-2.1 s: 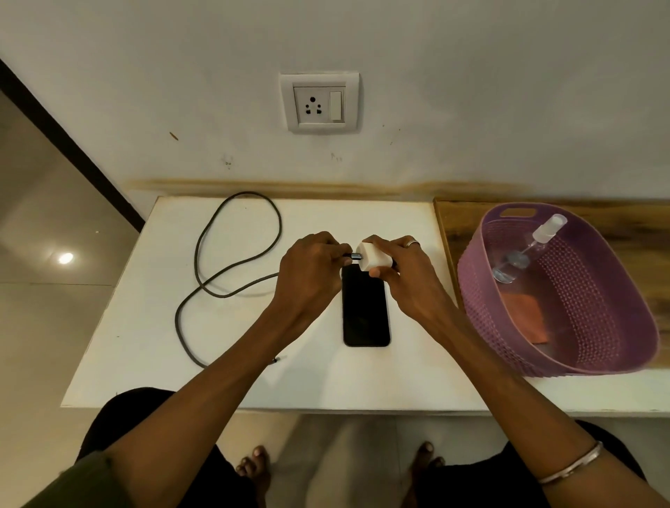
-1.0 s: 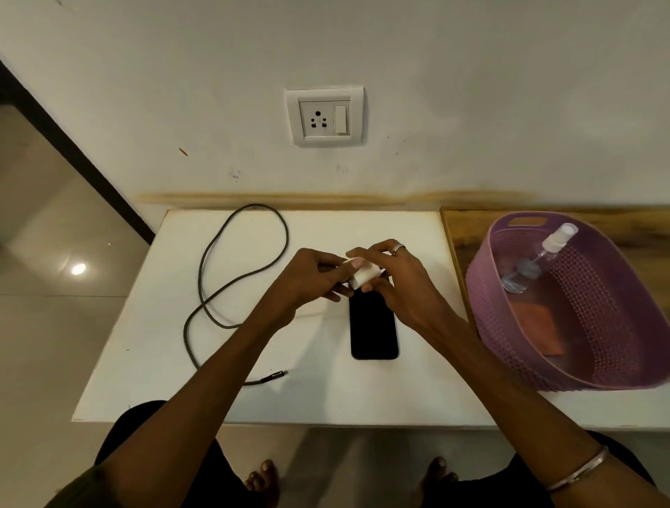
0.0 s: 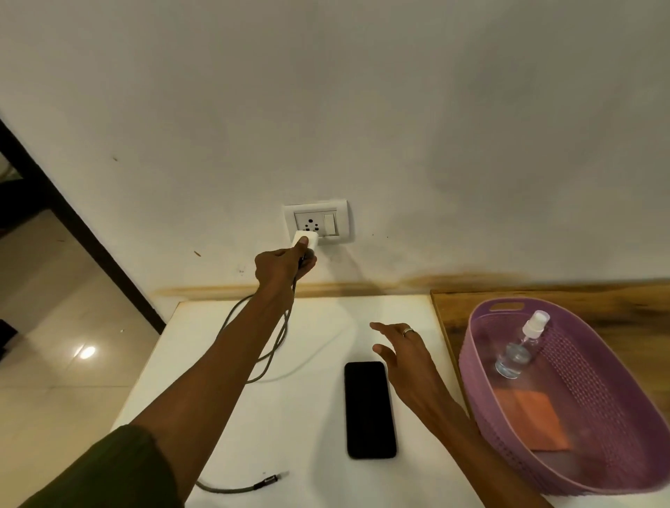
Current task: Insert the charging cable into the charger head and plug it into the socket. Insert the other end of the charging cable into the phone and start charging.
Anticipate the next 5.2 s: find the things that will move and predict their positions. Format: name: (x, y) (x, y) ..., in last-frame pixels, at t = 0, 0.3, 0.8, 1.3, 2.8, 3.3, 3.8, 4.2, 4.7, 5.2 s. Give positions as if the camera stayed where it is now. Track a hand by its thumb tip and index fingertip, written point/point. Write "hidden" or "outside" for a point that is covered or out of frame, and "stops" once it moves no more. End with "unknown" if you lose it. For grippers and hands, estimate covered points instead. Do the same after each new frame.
dark charging cable: (274, 351) (278, 347) (282, 340) (279, 344) (261, 360) (273, 364) (280, 367) stops
black smartphone: (370, 408) (370, 408) (370, 408) (370, 408) (378, 360) (386, 341) (366, 346) (366, 346) (365, 339) (357, 337)
left hand: (310, 242)/(307, 257) (315, 241)/(309, 255) (314, 234)/(310, 249) (310, 229)/(308, 247) (317, 397)/(324, 387) (351, 391)/(355, 380) (363, 388)/(363, 375) (359, 386)/(363, 375) (352, 388)/(359, 393) (351, 387)/(357, 393)
right hand: (379, 347)/(371, 322) (376, 345)/(371, 319) (380, 341)/(375, 316) (379, 347)/(384, 324) (356, 373)/(363, 354) (409, 328)/(369, 331) (385, 335)/(350, 338) (384, 336)/(351, 336) (388, 331)/(353, 331) (381, 331)/(334, 337)

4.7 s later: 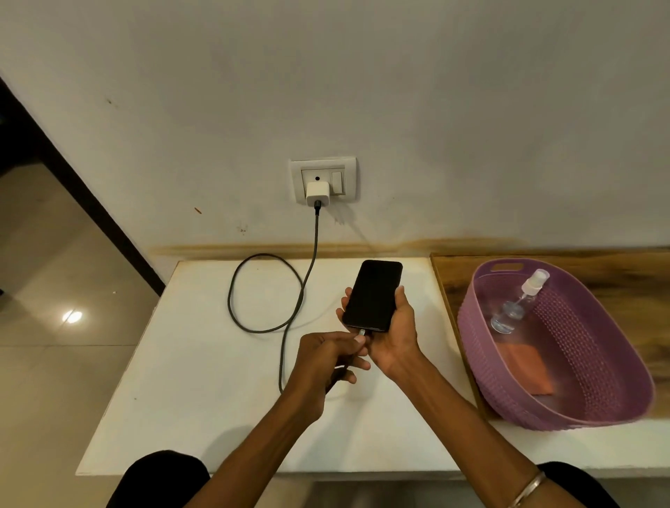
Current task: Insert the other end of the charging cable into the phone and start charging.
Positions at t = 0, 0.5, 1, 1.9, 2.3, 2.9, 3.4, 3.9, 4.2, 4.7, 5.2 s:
dark charging cable: (292, 318) (290, 322) (296, 315) (298, 316) (299, 316) (299, 317) (301, 301) stops
black smartphone: (373, 295) (365, 293) (382, 295) (370, 335) (370, 336) stops
left hand: (360, 340)/(367, 344) (358, 340)/(364, 345) (365, 386)/(369, 382) (283, 381)/(296, 376) (289, 368)/(298, 362) (291, 370)/(297, 357) (292, 320)/(299, 316) (289, 301)/(294, 295) (287, 299)/(293, 293) (283, 305)/(289, 297) (273, 309)/(280, 301)
right hand: (394, 288)/(359, 289) (387, 288)/(341, 294) (399, 285)/(369, 286) (356, 348)/(374, 331) (359, 350)/(387, 330) (362, 357)/(397, 325) (367, 241)/(356, 203) (355, 233)/(340, 182) (353, 235)/(339, 184) (363, 240)/(348, 196) (408, 301)/(404, 280)

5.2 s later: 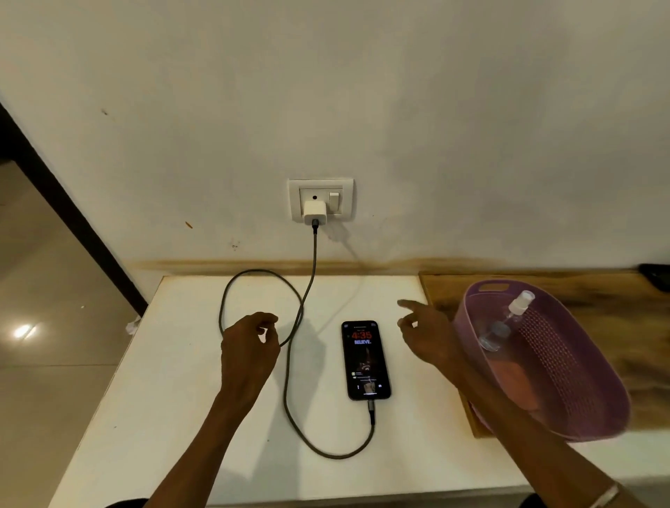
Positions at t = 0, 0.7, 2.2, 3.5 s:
dark charging cable: (297, 320) (294, 338) (303, 352) (298, 344)
black smartphone: (365, 359) (365, 359) (356, 323) (356, 318)
left hand: (269, 328)/(276, 319) (281, 350)/(286, 343) (273, 355)/(266, 343) (288, 372)/(288, 364)
right hand: (403, 319)/(398, 299) (372, 402)/(387, 373) (362, 357)/(377, 330) (353, 352)/(375, 339)

